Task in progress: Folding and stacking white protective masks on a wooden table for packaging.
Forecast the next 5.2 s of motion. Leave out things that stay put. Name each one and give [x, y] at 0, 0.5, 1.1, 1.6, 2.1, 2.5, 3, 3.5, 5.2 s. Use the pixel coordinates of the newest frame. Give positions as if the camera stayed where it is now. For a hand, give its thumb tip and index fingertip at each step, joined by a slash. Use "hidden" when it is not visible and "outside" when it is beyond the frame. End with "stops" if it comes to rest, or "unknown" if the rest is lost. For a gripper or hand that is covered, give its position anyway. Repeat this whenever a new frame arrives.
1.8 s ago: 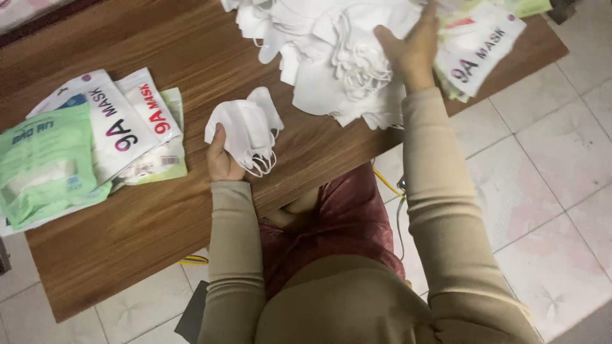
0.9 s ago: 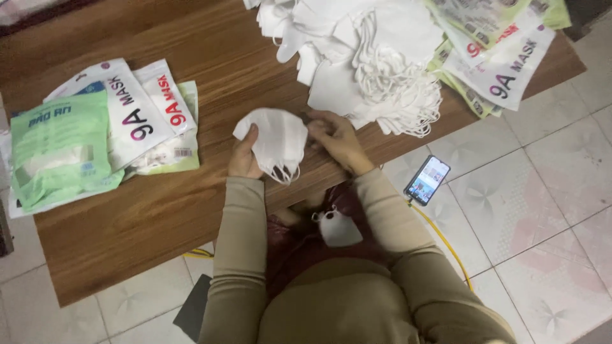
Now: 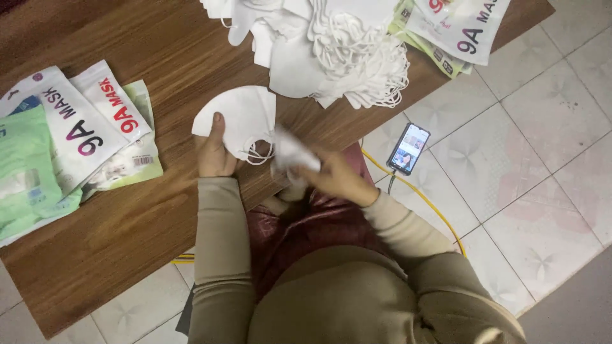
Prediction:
stack of folded white masks: [239, 117] [237, 122] [229, 114] [249, 119] [248, 119] [242, 128] [247, 120] stops
white folded mask: [292, 155] [267, 111] [260, 107] hidden hidden hidden hidden hidden hidden
white folded mask: hidden hidden hidden hidden hidden [247, 100] [248, 114] hidden hidden
left hand: [220, 112]/[219, 102] [231, 112]/[227, 105] [218, 107]/[223, 101] [241, 117]/[201, 102] [232, 118]/[200, 98] [226, 113]/[200, 96] [236, 119]/[200, 99] [233, 116]/[201, 97] [237, 117]/[205, 99]
right hand: [294, 168]/[293, 151] [292, 108]/[290, 90] [280, 85]/[283, 87] [349, 11]/outside [374, 12]/[358, 11] [271, 117]/[262, 103] [328, 52]/[320, 39] [370, 19]/[366, 29] unknown

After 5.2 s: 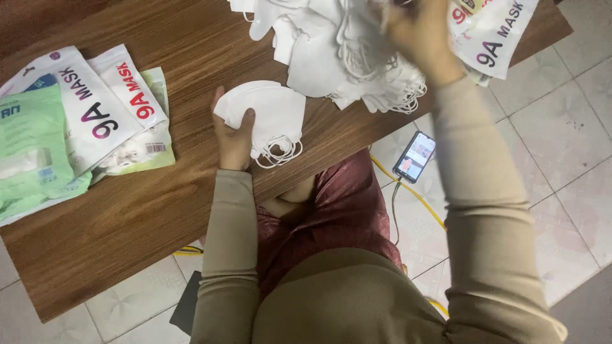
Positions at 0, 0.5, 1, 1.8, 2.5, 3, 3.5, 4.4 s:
white folded mask: hidden hidden [369, 7] [277, 64] hidden hidden hidden hidden
white folded mask: hidden hidden hidden hidden [370, 7] [351, 16] [268, 110] hidden
left hand: [251, 110]/[220, 90] [232, 103]/[215, 88] [249, 113]/[217, 90] [246, 111]/[216, 90] [254, 115]/[215, 87] [249, 113]/[256, 106] [250, 107]/[254, 104] [242, 105]/[245, 103]

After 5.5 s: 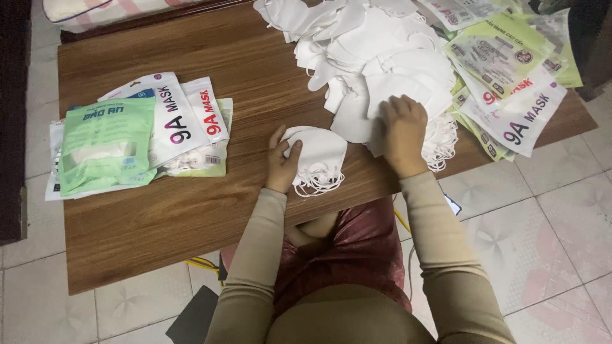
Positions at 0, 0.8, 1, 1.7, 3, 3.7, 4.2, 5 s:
white folded mask: [397, 93] [327, 137] [325, 136] [317, 143] hidden hidden hidden hidden
white folded mask: hidden hidden hidden hidden hidden [390, 92] [317, 146] hidden
right hand: [382, 120]/[380, 106] [332, 145]/[326, 139] [341, 140]/[333, 134] [320, 154]/[319, 140] [338, 161]/[329, 131] [393, 105]/[392, 102] [309, 170]/[307, 167] [398, 111]/[403, 102]

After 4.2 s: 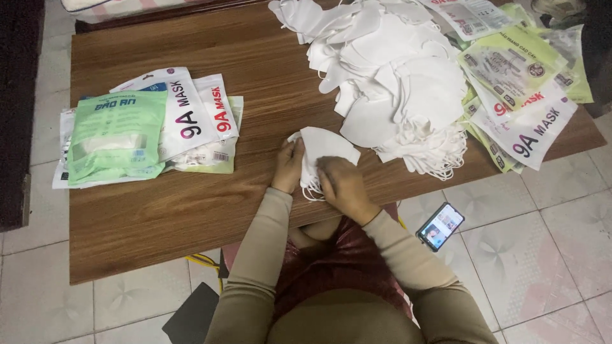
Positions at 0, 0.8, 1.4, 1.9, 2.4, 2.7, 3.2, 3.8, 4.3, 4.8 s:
white folded mask: hidden [430, 90] [426, 93] [328, 146] hidden hidden hidden hidden hidden hidden
white folded mask: hidden hidden hidden hidden hidden [428, 90] [428, 94] [324, 149] hidden hidden
small bunch of white masks: hidden hidden hidden hidden hidden hidden hidden hidden [433, 88] [430, 125]
left hand: [300, 141]/[310, 142] [311, 145]/[310, 145] [311, 144]/[312, 145] [308, 143]/[311, 145] [311, 144]/[311, 145] [311, 144]/[311, 147] [311, 143]/[311, 144] [303, 139]/[309, 142] [311, 144]/[312, 147] [312, 144]/[312, 147]
right hand: [318, 171]/[316, 169] [409, 117]/[414, 109] [412, 112]/[414, 110] [321, 169]/[320, 163] [374, 132]/[376, 120] [410, 121]/[415, 114] [412, 120]/[413, 114] [328, 162]/[327, 154] [391, 119]/[423, 88] [441, 131]/[453, 126]

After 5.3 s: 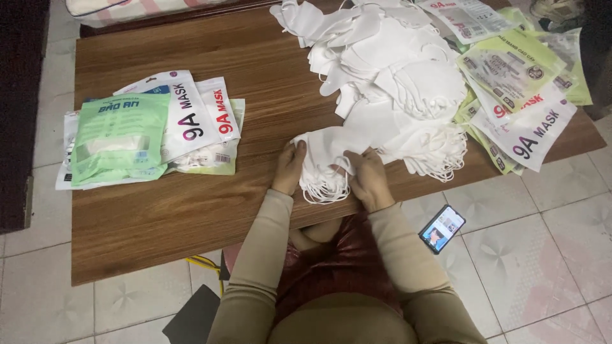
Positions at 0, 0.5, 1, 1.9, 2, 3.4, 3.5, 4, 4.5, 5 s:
white folded mask: hidden hidden hidden hidden hidden [339, 144] [345, 145] [331, 157] [323, 158] [327, 152]
left hand: [305, 139]/[311, 143] [317, 148]/[313, 148] [316, 151]/[311, 143] [310, 148]/[311, 143] [311, 147]/[313, 144] [310, 144]/[313, 145] [310, 144]/[313, 145] [308, 145]/[313, 143] [306, 147]/[312, 143] [314, 150]/[312, 144]
right hand: [342, 150]/[346, 142] [335, 157]/[337, 153] [333, 158]/[333, 155] [319, 165]/[321, 150] [357, 137]/[355, 128] [325, 169]/[324, 161] [328, 167]/[328, 160] [356, 164]/[359, 158] [337, 166]/[336, 162] [324, 171]/[323, 165]

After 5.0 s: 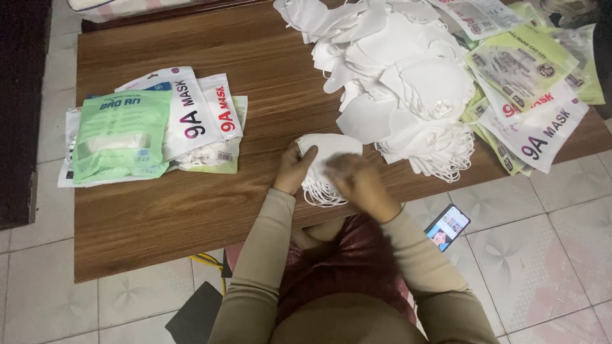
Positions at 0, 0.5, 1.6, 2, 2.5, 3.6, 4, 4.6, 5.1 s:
stack of folded white masks: [325, 162] [332, 165] [326, 169] [337, 168] [337, 168] [350, 172] stops
white folded mask: hidden [435, 81] [333, 153] hidden hidden hidden hidden hidden hidden
white folded mask: hidden hidden hidden hidden [436, 84] [348, 153] [338, 163] [310, 172] [312, 177]
left hand: [318, 149]/[316, 143] [319, 148]/[317, 146] [311, 143]/[316, 138] [317, 149]/[318, 144] [318, 147]/[319, 144] [314, 145]/[318, 141] [304, 159]/[316, 169] [282, 160]/[290, 150] [286, 162]/[292, 155]
right hand: [328, 171]/[327, 164] [427, 103]/[430, 92] [325, 172]/[326, 160] [399, 113]/[401, 104] [417, 105]/[421, 99] [384, 136]/[389, 141] [366, 155]/[364, 149] [446, 119]/[446, 114] [455, 120]/[463, 109]

